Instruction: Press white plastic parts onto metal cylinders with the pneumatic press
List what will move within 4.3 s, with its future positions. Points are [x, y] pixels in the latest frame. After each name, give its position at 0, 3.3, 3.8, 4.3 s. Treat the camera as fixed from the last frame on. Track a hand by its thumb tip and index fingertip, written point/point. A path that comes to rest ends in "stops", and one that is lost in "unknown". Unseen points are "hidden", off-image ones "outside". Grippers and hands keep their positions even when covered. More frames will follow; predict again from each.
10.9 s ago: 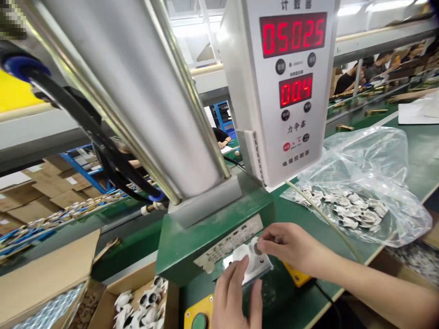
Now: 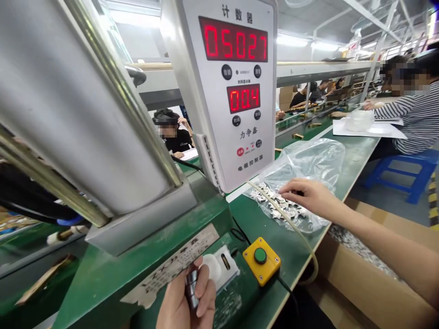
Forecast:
white plastic part: hidden [219, 259] outside hidden
right hand: [284, 203]/[278, 203] [197, 275]/[210, 272] outside outside

